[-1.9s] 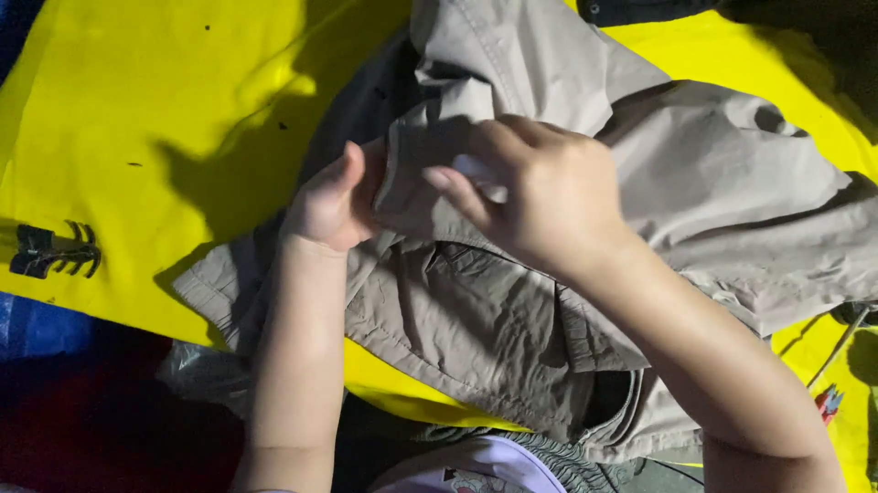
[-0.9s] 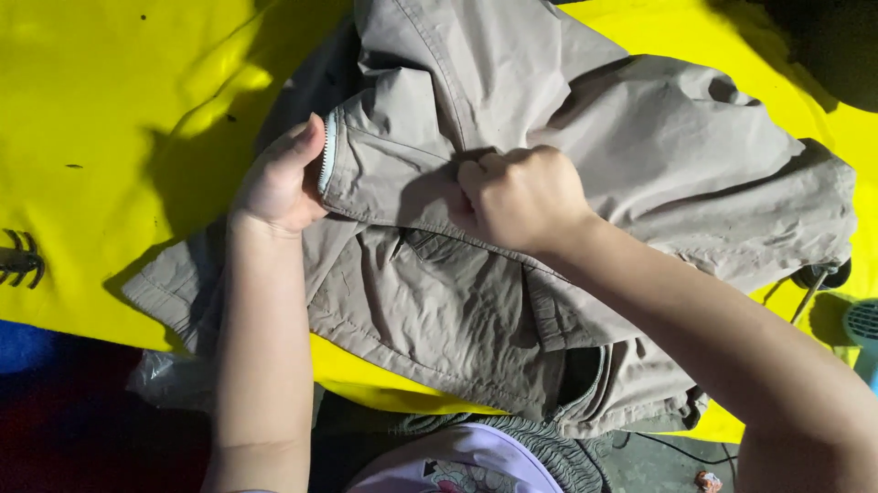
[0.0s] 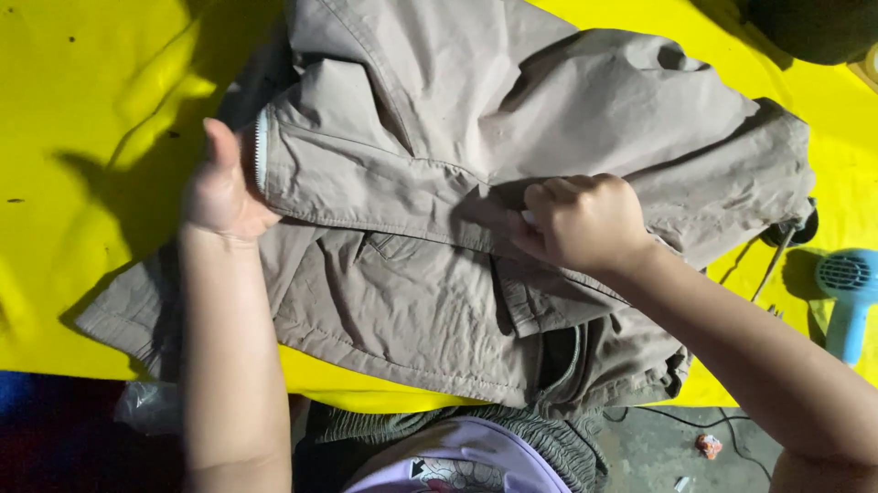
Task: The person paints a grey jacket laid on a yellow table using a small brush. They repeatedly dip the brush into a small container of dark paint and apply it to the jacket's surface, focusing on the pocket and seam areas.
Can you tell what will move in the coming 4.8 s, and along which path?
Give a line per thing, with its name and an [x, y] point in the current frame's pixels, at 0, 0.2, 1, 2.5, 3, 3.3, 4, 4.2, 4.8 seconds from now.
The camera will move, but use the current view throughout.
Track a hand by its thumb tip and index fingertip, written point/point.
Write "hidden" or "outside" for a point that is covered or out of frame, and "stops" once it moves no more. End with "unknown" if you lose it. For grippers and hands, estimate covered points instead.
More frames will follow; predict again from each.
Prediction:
grey jacket: [460, 205] [463, 207] [467, 210] [452, 218] [459, 221] [458, 225] [455, 218] [459, 217] [452, 209]
small clear spray bottle: [530, 219] hidden hidden [360, 197] [446, 210] [475, 216] [501, 225] hidden hidden
left hand: [202, 117]/[309, 85] [198, 117]/[308, 78] [222, 129]/[294, 70] [227, 118]/[330, 120] [228, 124]/[320, 100] [233, 123]/[314, 92] [244, 123]/[286, 71] [249, 123]/[298, 78] [249, 123]/[292, 64]
right hand: [520, 220]/[550, 217] [562, 221]/[585, 229] [652, 244]/[669, 269] [333, 196]/[342, 146] [432, 198]/[419, 128] [453, 208]/[458, 136] [487, 211]/[510, 214] [489, 215]/[495, 220] [564, 247]/[554, 234]

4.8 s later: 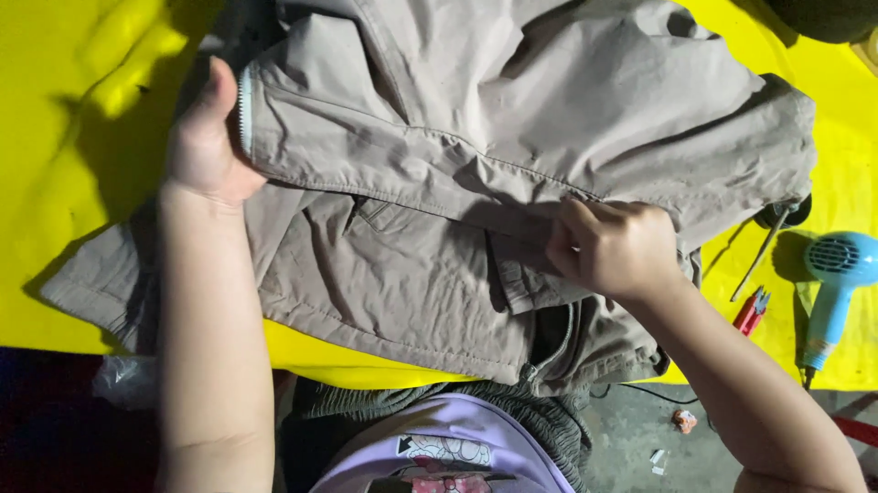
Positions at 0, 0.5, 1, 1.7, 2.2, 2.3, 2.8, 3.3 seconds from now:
grey jacket: [446, 178] [458, 176] [455, 178] [419, 179] [433, 178] [435, 177] [443, 175] [446, 175]
small clear spray bottle: hidden hidden hidden [292, 189] [467, 203] [481, 210] [521, 236] [547, 245]
left hand: [219, 70]/[270, 6] [229, 69]/[281, 10] [221, 74]/[275, 13] [219, 70]/[320, 85] [215, 70]/[283, 28] [215, 70]/[279, 24] [216, 68]/[273, 9] [222, 68]/[277, 11]
right hand: [561, 222]/[551, 209] [664, 254]/[684, 283] [619, 242]/[624, 246] [267, 188]/[286, 154] [448, 191]/[456, 134] [471, 199]/[472, 133] [509, 222]/[510, 160] [525, 233]/[546, 212]

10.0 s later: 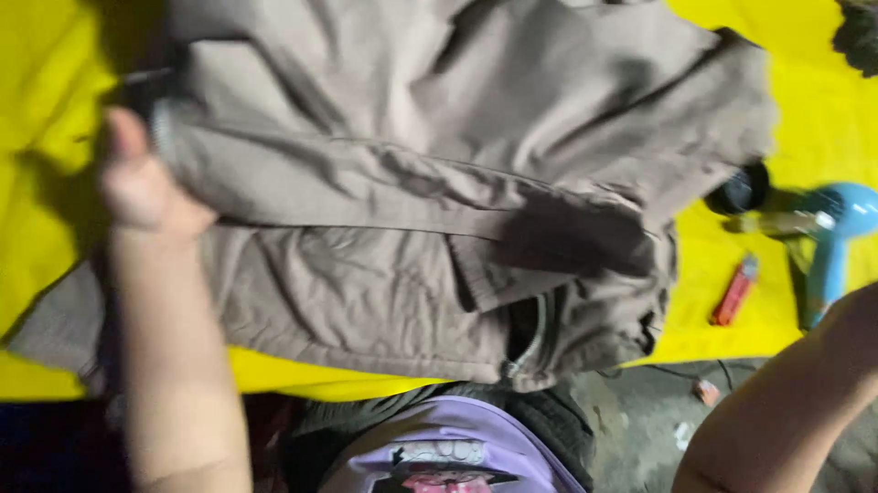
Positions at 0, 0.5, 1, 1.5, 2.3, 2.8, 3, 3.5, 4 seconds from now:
grey jacket: [398, 185] [390, 191] [383, 185] [397, 186] [396, 191] [383, 187] [377, 187] [386, 187] [387, 187]
long-handled brush: [766, 164] [275, 156] [262, 186] [458, 207] [700, 290] [433, 244] [245, 224] [381, 217] [598, 254]
left hand: [114, 120]/[200, 64] [105, 92]/[198, 61] [160, 95]/[217, 91] [172, 99]/[222, 90] [167, 99]/[186, 62] [153, 97]/[153, 81] [145, 96]/[147, 90] [181, 98]/[222, 91] [175, 97]/[210, 80]
right hand: [861, 279]/[800, 244] [308, 158]/[318, 167] [290, 216]/[276, 189] [479, 248]/[473, 227] [706, 332]/[706, 305] [487, 315]/[475, 276] [281, 253]/[261, 222] [413, 243]/[393, 226] [624, 279]/[614, 265]

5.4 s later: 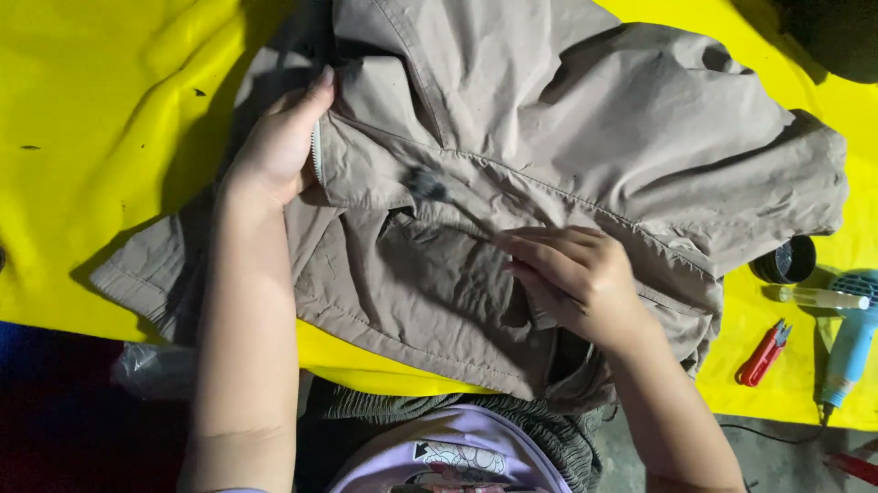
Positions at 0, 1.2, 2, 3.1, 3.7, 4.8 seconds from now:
long-handled brush: [487, 230] [571, 282] [558, 281] [720, 321] [690, 322] [714, 314]
left hand: [328, 73]/[362, 74] [326, 73]/[350, 83] [333, 73]/[353, 71] [338, 77]/[346, 70] [329, 77]/[330, 61] [327, 74]/[333, 47]
right hand: [509, 269]/[501, 242] [597, 320]/[572, 290] [586, 315]/[569, 289] [736, 338]/[720, 327] [708, 351]/[692, 323] [730, 352]/[727, 330]

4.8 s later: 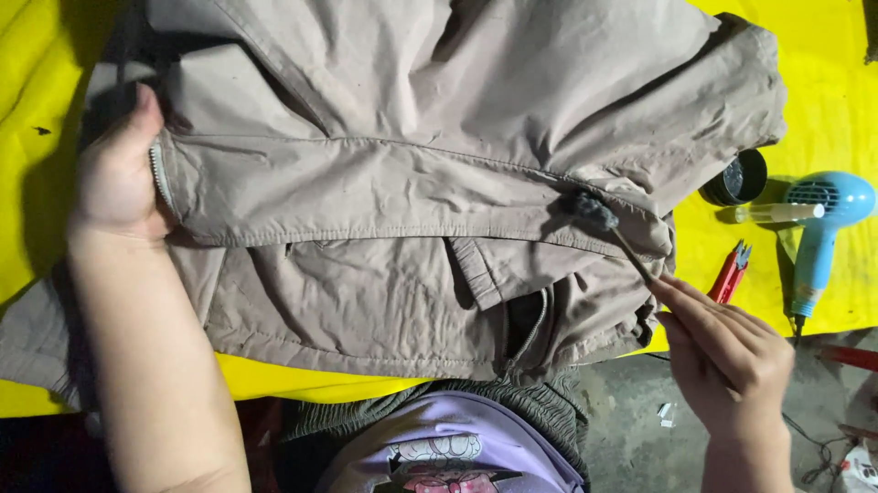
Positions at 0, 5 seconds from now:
long-handled brush: [642, 271] [871, 196]
right hand: [663, 310]/[657, 287] outside

